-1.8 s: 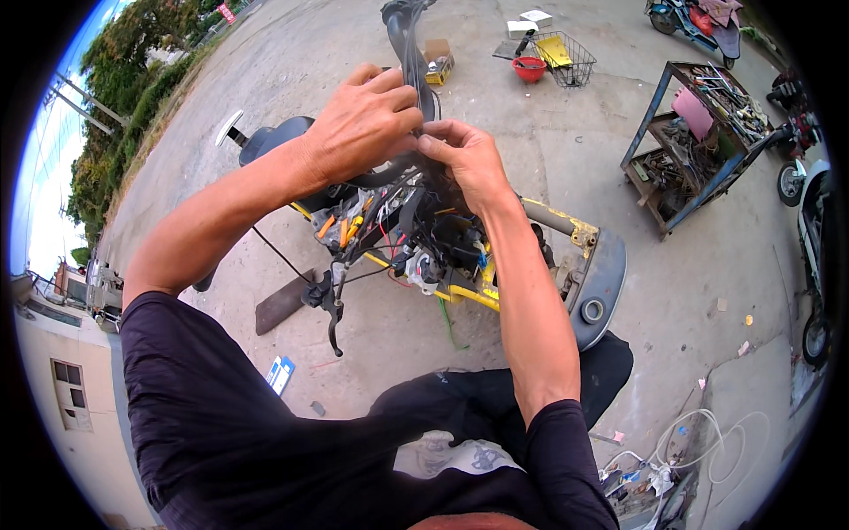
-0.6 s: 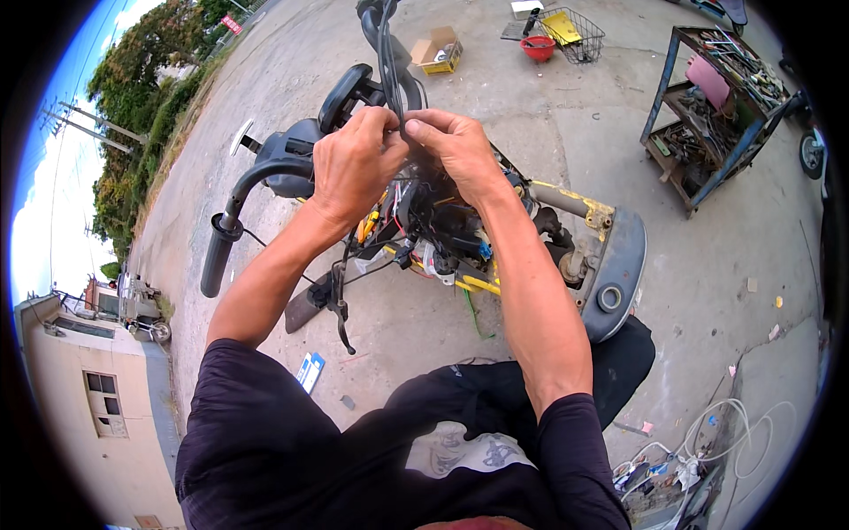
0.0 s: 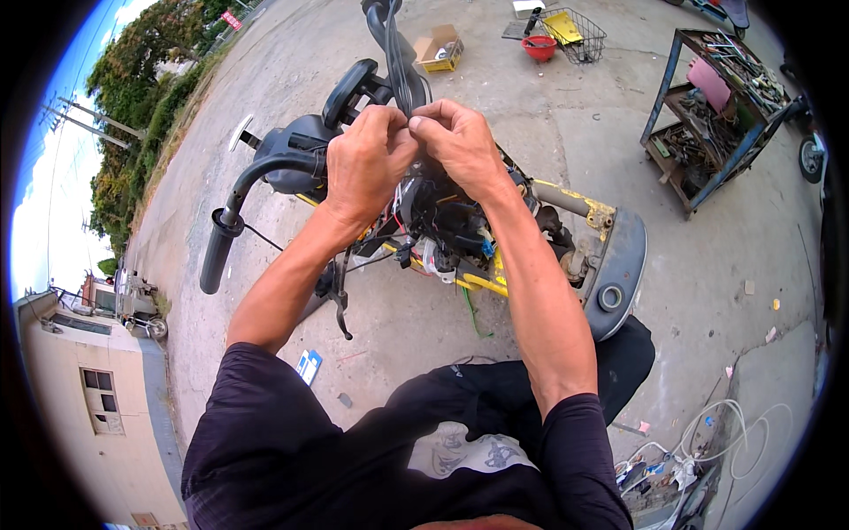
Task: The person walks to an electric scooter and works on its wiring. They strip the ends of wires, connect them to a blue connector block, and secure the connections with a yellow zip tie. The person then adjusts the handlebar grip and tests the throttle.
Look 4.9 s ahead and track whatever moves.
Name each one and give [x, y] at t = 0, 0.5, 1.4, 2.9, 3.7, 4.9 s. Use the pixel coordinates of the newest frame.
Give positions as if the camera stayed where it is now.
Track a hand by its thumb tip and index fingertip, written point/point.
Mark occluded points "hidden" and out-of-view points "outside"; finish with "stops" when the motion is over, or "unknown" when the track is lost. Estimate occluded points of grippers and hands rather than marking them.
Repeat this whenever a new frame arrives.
black brake lever assembly: [338, 291] [338, 291] [338, 291] [338, 291] [353, 317] [348, 329]
left hand: [403, 130]/[397, 121] [410, 133]/[414, 111] [363, 197]/[365, 173] [299, 278]/[281, 251] [316, 283]/[352, 277] [250, 232]/[227, 209]
right hand: [414, 121]/[411, 123] [419, 120]/[411, 120] [411, 116]/[418, 97] [469, 279]/[470, 266] [356, 337]/[363, 308] [365, 336]/[358, 309]

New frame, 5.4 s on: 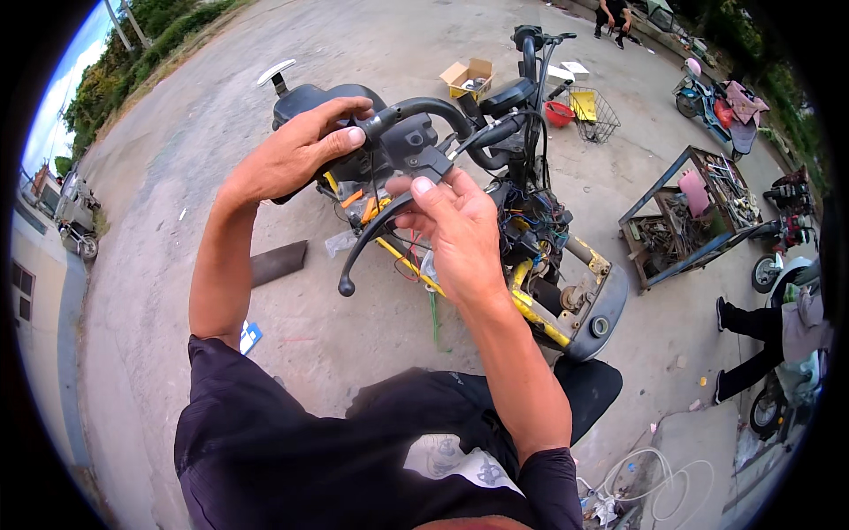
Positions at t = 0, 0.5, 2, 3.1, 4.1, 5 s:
black brake lever assembly: [422, 172] [403, 151] [406, 156] [395, 143] [386, 155] [346, 135]
black scooter handlebar with grip: [478, 136] [478, 140] [486, 146] [479, 144] [479, 143] [457, 134]
left hand: [363, 133]/[369, 107] [387, 119]/[389, 136] [389, 179]/[411, 134] [397, 114]/[406, 144] [374, 112]/[375, 138] [355, 87]/[359, 117]
right hand: [417, 181]/[411, 168] [396, 156]/[390, 158] [413, 188]/[408, 166] [391, 141]/[393, 160] [420, 272]/[422, 267] [517, 361]/[510, 365]

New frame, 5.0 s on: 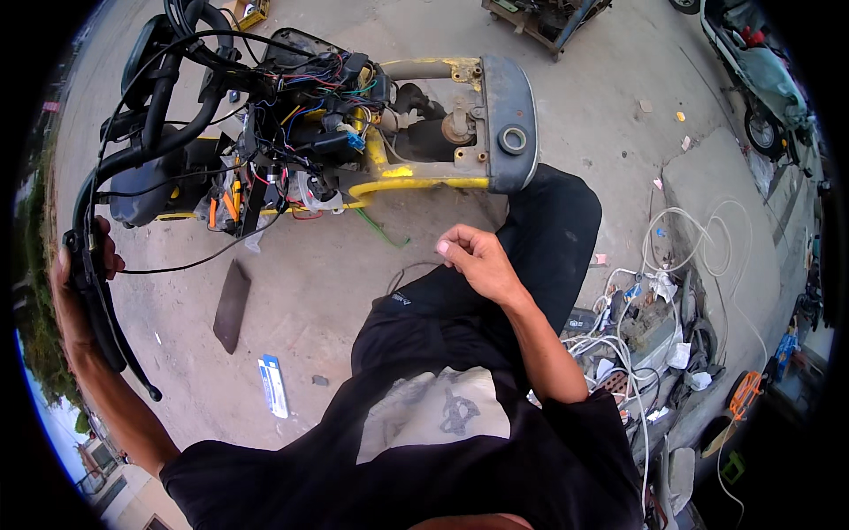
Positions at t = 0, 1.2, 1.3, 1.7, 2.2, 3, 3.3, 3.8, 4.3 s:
black brake lever assembly: [96, 272] [103, 244] [103, 245] [100, 249] [98, 252] [92, 273] [89, 272] [91, 275] [113, 265]
black scooter handlebar with grip: [150, 143] [159, 130] [159, 129] [155, 134] [153, 140] [142, 150] [138, 156] [139, 155] [162, 146]
left hand: [64, 243]/[102, 223] [69, 223]/[108, 207] [68, 223]/[107, 207] [65, 228]/[108, 209] [61, 232]/[103, 211] [57, 248]/[101, 224] [54, 253]/[98, 230] [56, 252]/[100, 230] [72, 250]/[109, 230]
right hand: [440, 246]/[440, 251] [492, 192]/[487, 196] [491, 193]/[486, 196] [484, 198]/[481, 200] [473, 205]/[473, 206] [374, 168]/[359, 147] [395, 135]/[393, 112] [399, 130]/[387, 106] [378, 150]/[364, 123]

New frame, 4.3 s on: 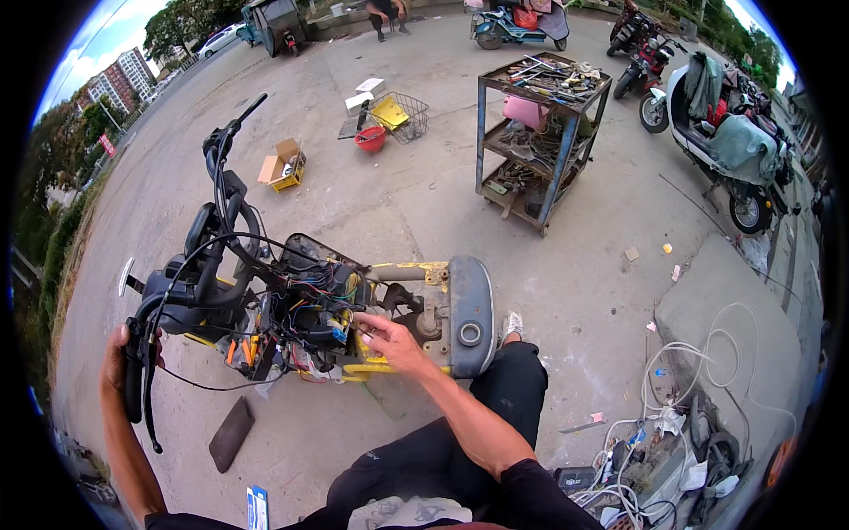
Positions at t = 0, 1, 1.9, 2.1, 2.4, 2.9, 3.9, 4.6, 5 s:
black brake lever assembly: [149, 355] [148, 352] [149, 346] [147, 349] [144, 354] [154, 342] [154, 344] [184, 315] [146, 350]
black scooter handlebar with grip: [202, 294] [203, 294] [205, 287] [202, 292] [197, 297] [209, 286] [201, 293] [232, 268] [197, 293]
left hand: [121, 325]/[150, 330] [123, 320]/[151, 329] [123, 312]/[153, 320] [121, 320]/[152, 326] [124, 321]/[150, 329] [128, 312]/[151, 318] [129, 314]/[154, 320] [149, 297]/[173, 305] [129, 316]/[155, 322]
right hand: [361, 340]/[353, 317] [368, 353]/[360, 333] [370, 349]/[374, 359] [314, 438]/[342, 429] [201, 518]/[220, 498] outside/[184, 515] unknown

